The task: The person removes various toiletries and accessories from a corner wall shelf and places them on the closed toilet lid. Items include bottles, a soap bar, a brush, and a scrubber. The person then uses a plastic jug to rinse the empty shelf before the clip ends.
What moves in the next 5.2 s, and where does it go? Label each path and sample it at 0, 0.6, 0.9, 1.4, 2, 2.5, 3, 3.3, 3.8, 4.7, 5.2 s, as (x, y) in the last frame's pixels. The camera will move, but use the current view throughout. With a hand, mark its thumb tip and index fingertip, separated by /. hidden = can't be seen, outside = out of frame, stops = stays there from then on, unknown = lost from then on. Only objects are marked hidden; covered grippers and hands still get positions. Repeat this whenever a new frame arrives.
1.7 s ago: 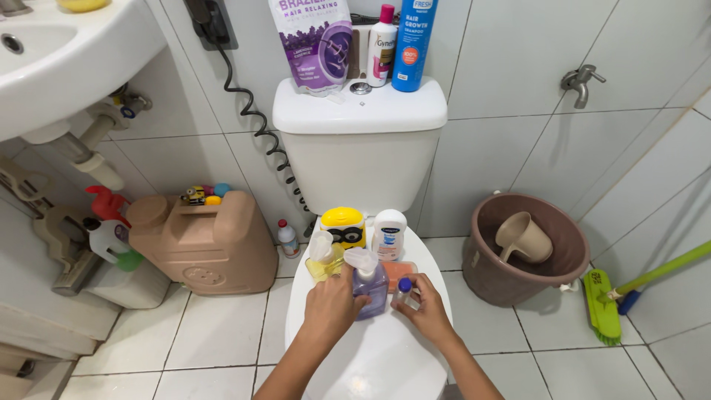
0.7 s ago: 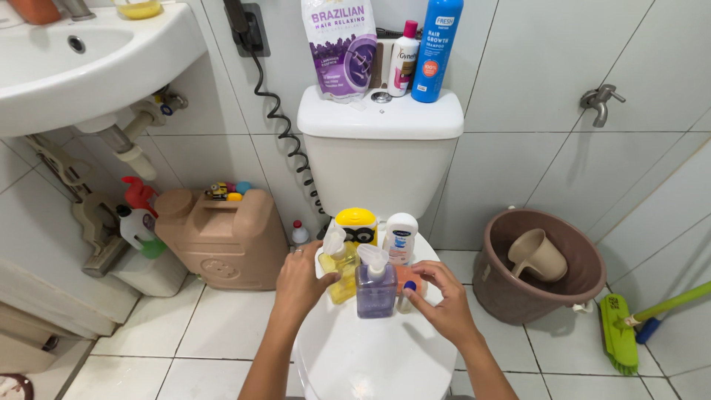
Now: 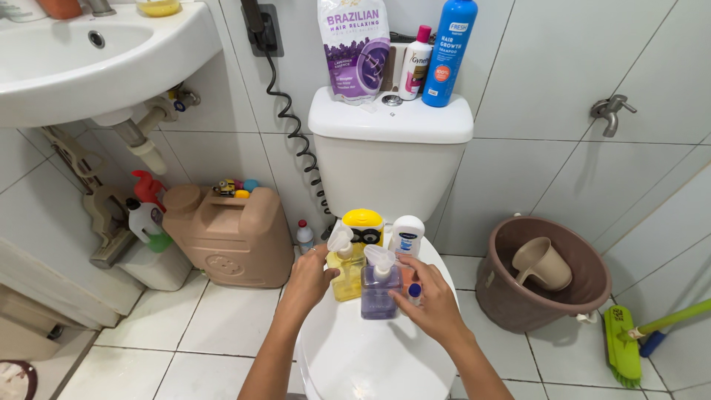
square yellow pump bottle: (347, 271) (338, 252) (338, 252) (338, 252) (347, 273) (346, 273) (344, 267) (344, 267) hidden hidden hidden
left hand: (338, 273)/(335, 246) (366, 292)/(358, 279) (381, 275)/(386, 247) (385, 272)/(381, 241) (350, 272)/(340, 240) (341, 282)/(330, 235) (328, 218)/(311, 177) (287, 116)/(254, 41) outside outside unknown
right hand: (390, 294)/(400, 258) (382, 305)/(389, 268) (382, 308)/(394, 277) (385, 301)/(393, 266) (388, 301)/(414, 249) (390, 300)/(411, 250) (356, 276)/(361, 201) (353, 193)/(358, 96) outside outside unknown

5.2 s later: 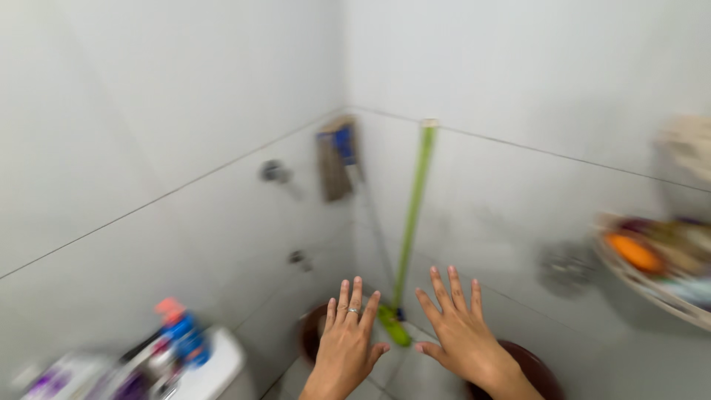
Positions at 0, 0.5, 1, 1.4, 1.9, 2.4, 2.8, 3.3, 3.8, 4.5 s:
left hand: (385, 349)/(374, 293) (584, 266)/(598, 214) outside outside outside outside unknown
right hand: (418, 350)/(419, 290) (605, 278)/(638, 225) outside outside outside outside unknown

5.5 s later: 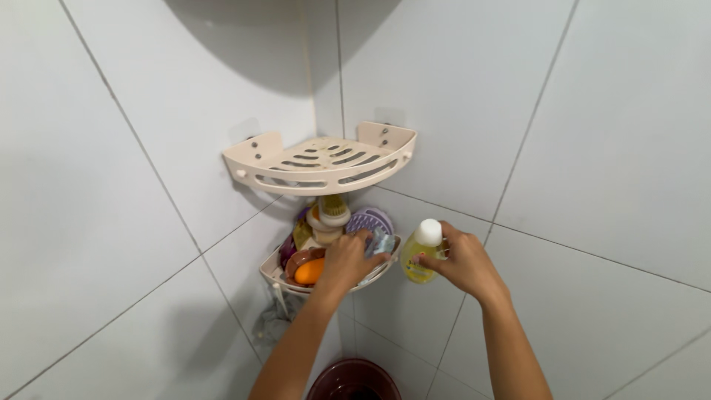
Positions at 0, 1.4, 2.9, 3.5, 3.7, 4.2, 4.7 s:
yellow baby wash bottle with white cap: (422, 253) (410, 262) (387, 268) (355, 293) (326, 330) outside hidden
pale blue and green sachets: (380, 243) (409, 219) (369, 232) (326, 259) (288, 293) outside hidden
brown soap dish with orange soap: (310, 270) (331, 257) (315, 284) (273, 295) (227, 340) outside hidden
left hand: (386, 260)/(369, 242) (334, 231)/(337, 219) (314, 265)/(312, 258) (264, 272)/(260, 270) (206, 329)/(203, 322) outside unknown
right hand: (415, 260)/(426, 235) (411, 271)/(410, 243) (387, 277)/(378, 250) (360, 302)/(344, 274) (331, 339)/(310, 312) outside unknown

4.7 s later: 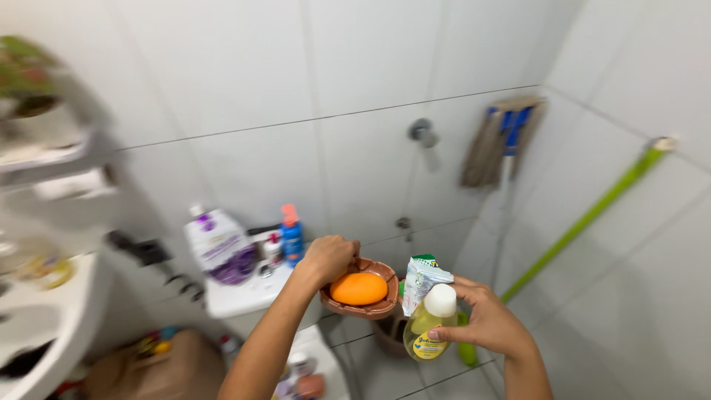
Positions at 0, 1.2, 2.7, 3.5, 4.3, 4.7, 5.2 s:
yellow baby wash bottle with white cap: (431, 324) (253, 373) outside outside outside outside outside
pale blue and green sachets: (423, 280) (198, 352) outside outside outside outside outside
brown soap dish with orange soap: (360, 290) (197, 387) outside outside outside stops
left hand: (350, 262)/(351, 256) (168, 368)/(171, 360) outside outside outside outside outside
right hand: (429, 337)/(427, 300) (261, 382)/(248, 349) outside outside outside outside outside

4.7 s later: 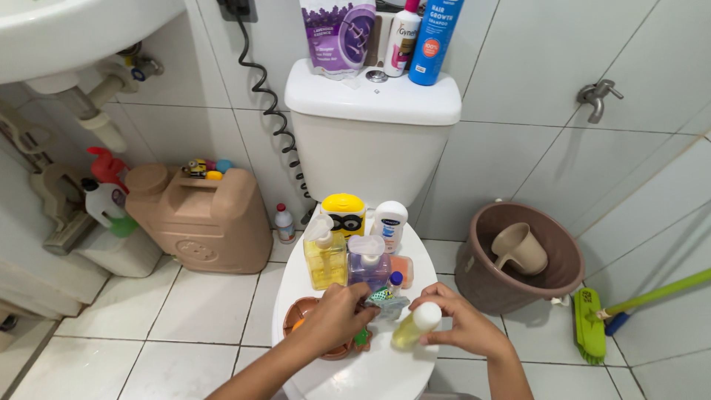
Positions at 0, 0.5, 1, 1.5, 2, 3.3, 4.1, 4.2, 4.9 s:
yellow baby wash bottle with white cap: (416, 327) (406, 315) (407, 312) (407, 312) (407, 312) hidden hidden hidden hidden
left hand: (377, 312)/(367, 306) (371, 311)/(360, 313) (365, 327)/(346, 326) (359, 341)/(344, 334) (369, 304)/(369, 267) unknown
right hand: (419, 347)/(412, 314) (411, 333)/(404, 298) (416, 341)/(411, 273) (419, 342)/(423, 259) (426, 285)/(434, 211) unknown

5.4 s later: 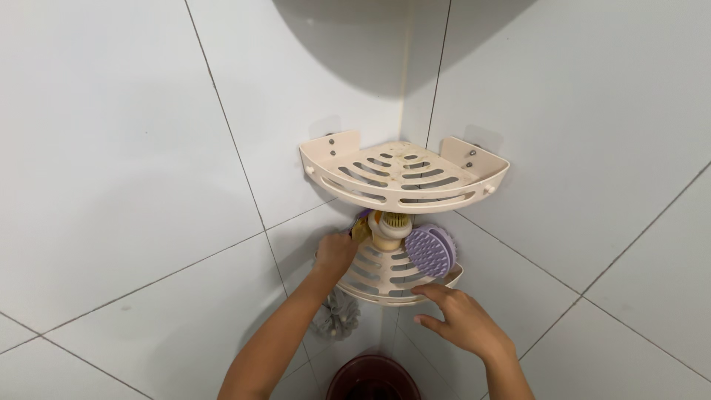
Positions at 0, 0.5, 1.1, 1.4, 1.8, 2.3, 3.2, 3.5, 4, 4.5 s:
gold and purple sachets: (360, 229) (363, 226) (379, 224) (383, 220) (379, 217) (368, 240) (482, 282) (483, 283) (469, 283) (461, 289)
round scrub brush with yellow bristles: (394, 223) (394, 223) (394, 223) (394, 223) (394, 223) (394, 223) (394, 223) (410, 222) (392, 226) (365, 250)
left hand: (342, 252)/(345, 253) (355, 252)/(351, 250) (372, 224)/(372, 225) (370, 224)/(370, 226) (365, 219)/(363, 225) (354, 236)/(352, 234) (398, 231)/(380, 213) (422, 241)/(397, 207) (399, 240)/(381, 208) (374, 275)/(359, 243)
right hand: (416, 321)/(413, 289) (407, 307)/(403, 280) (421, 254)/(422, 250) (420, 258)/(422, 254) (416, 258)/(416, 254) (400, 251)/(398, 245) (492, 297)/(490, 290) (492, 298)/(490, 291) (477, 296)/(476, 288) (469, 301)/(469, 295)

